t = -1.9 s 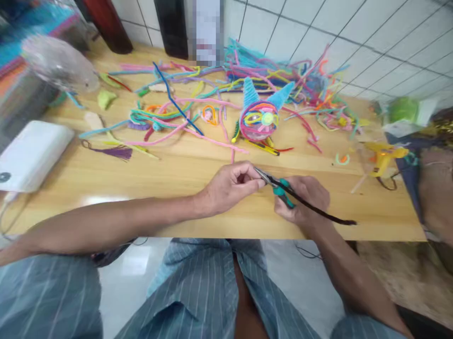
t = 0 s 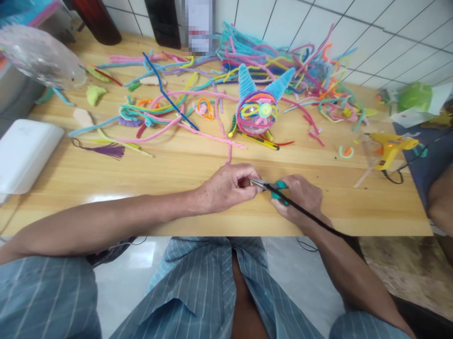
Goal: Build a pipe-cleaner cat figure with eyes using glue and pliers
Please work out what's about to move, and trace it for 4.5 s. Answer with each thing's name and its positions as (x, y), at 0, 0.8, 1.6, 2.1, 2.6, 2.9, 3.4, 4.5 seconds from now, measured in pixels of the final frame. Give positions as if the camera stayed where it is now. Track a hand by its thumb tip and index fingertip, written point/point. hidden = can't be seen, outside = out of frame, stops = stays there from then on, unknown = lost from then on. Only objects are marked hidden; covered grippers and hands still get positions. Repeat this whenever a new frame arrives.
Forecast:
teal-handled pliers: (276, 189) (322, 160) (314, 171) (315, 167) stops
black pipe cleaner length: (310, 216) (273, 215) (291, 179) hidden hidden hidden (284, 179) (284, 179)
left hand: (259, 190)/(255, 191) (256, 169)/(245, 171) (259, 164)/(250, 162) (259, 167)/(251, 167) (260, 172)/(253, 168) (259, 171)/(256, 169) (261, 166)/(251, 166) (265, 169)/(255, 169)
right hand: (275, 190)/(274, 183) (311, 165)/(322, 159) (294, 177)/(298, 164) (264, 162)/(256, 161) (265, 165)/(261, 167) (264, 165)/(258, 168) (267, 159)/(263, 162) (252, 162)/(256, 161)

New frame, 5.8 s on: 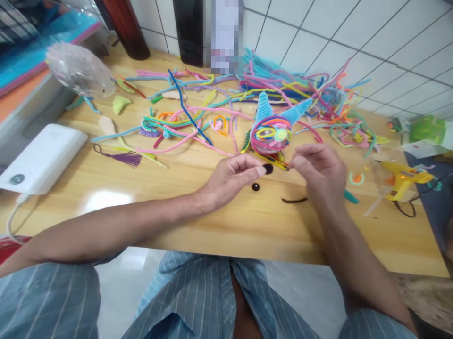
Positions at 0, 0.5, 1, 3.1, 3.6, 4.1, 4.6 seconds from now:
small black pipe-cleaner coil: (268, 169) (259, 136) (263, 140) (257, 132) (256, 133) (256, 133) (271, 158)
pipe-cleaner cat figure with blue ears: (271, 135) (271, 135) (273, 134) (273, 126) (273, 125) (269, 134) (274, 126)
left hand: (272, 169)/(261, 172) (258, 140)/(252, 145) (267, 141)/(258, 146) (258, 133)/(250, 137) (257, 134)/(250, 137) (258, 134)/(251, 138) (268, 161)/(266, 160)
right hand: (288, 157)/(292, 152) (273, 165)/(289, 140) (266, 153)/(281, 126) (274, 137)/(281, 117) (266, 142)/(281, 117) (268, 159)/(273, 158) (272, 154)/(271, 153)

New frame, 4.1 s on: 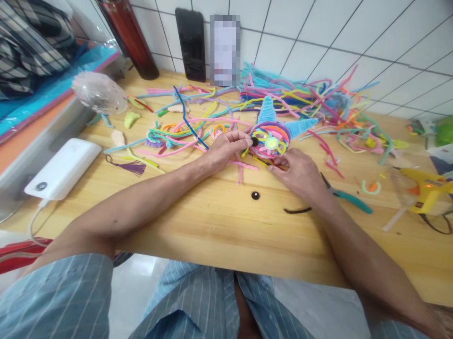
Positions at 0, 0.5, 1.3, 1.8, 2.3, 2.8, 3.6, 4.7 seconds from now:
small black pipe-cleaner coil: (254, 141) (270, 166) (273, 170) (268, 168) (266, 170) (266, 170) (265, 174) hidden
left hand: (256, 142)/(250, 146) (267, 169)/(265, 168) (270, 172)/(267, 172) (269, 168)/(261, 170) (268, 169)/(261, 171) (268, 169)/(261, 172) (268, 173)/(260, 175) (275, 170)/(265, 176)
right hand: (270, 167)/(275, 166) (274, 162)/(274, 160) (274, 157)/(276, 160) (275, 168)/(268, 158) (269, 170)/(262, 166) (268, 172)/(262, 169) (268, 173)/(261, 172) (266, 176)/(259, 165)

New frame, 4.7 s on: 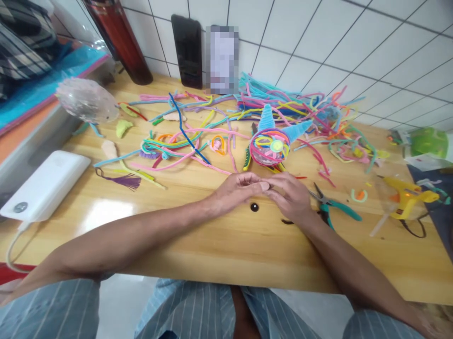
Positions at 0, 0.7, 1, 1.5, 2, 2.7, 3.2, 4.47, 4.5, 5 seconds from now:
small black pipe-cleaner coil: hidden (265, 182) (265, 182) (262, 183) (251, 159) (258, 139) (261, 143) stops
left hand: (275, 188)/(264, 190) (268, 192)/(259, 178) (267, 189)/(259, 183) (266, 190)/(258, 182) (253, 164)/(251, 158) (260, 145)/(259, 140) (262, 150)/(261, 143) (260, 150)/(262, 142) (260, 150)/(262, 142) (259, 150)/(258, 146)
right hand: (264, 189)/(258, 180) (265, 184)/(262, 178) (264, 185)/(261, 178) (263, 183)/(258, 178) (273, 166)/(296, 144) (262, 161)/(281, 138) stops

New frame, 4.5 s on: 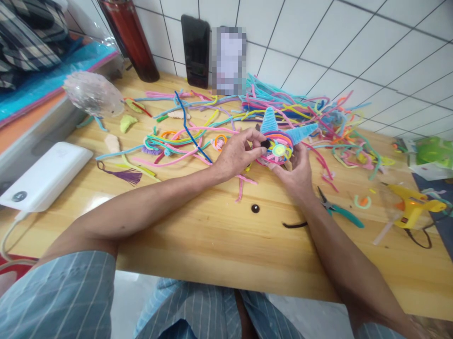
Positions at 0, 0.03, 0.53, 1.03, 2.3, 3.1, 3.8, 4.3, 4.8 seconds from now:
small black pipe-cleaner coil: (265, 144) (265, 144) (263, 145) (252, 194) stops
left hand: (264, 151)/(265, 142) (264, 151)/(265, 143) (262, 150)/(262, 147) (249, 196)/(252, 195) (250, 196)/(247, 201) (252, 188)/(249, 190) (269, 166)/(264, 136) (268, 170)/(262, 132) (264, 175)/(259, 127)
right hand: (267, 163)/(285, 140) (267, 163)/(285, 140) (266, 162)/(284, 140) (271, 162)/(287, 136) (336, 185)/(333, 189) (343, 176)/(345, 166) unknown

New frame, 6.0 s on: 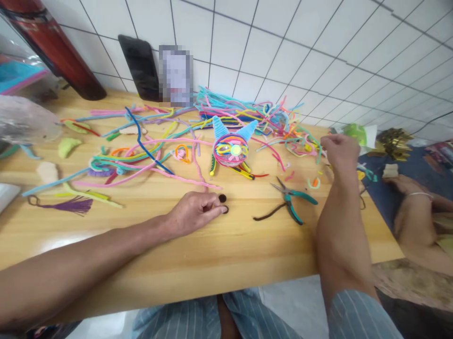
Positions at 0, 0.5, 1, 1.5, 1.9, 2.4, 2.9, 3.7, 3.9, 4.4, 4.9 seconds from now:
orange and pink pipe-cleaner piece: (182, 153) (182, 153) (182, 153) (182, 153) (182, 153) (182, 153) (184, 150) (188, 143) (193, 149) (222, 185) (218, 195)
left hand: (224, 208)/(211, 215) (224, 208)/(213, 215) (225, 209)/(213, 216) (223, 211)/(213, 217) (225, 215)/(213, 220) (226, 215)/(217, 218) (183, 164)/(188, 162) (182, 149)/(183, 151) (186, 148)/(186, 156) (215, 186)/(212, 191) (220, 190)/(214, 194)
right hand: (323, 141)/(320, 140) (303, 142)/(306, 140) (304, 162)/(302, 162) (304, 167)/(296, 164) (299, 163)/(295, 163) (240, 188)/(236, 188) (229, 196)/(225, 199) (226, 199)/(221, 201) (226, 198)/(221, 201) (227, 195)/(225, 181) (212, 204)/(221, 201)

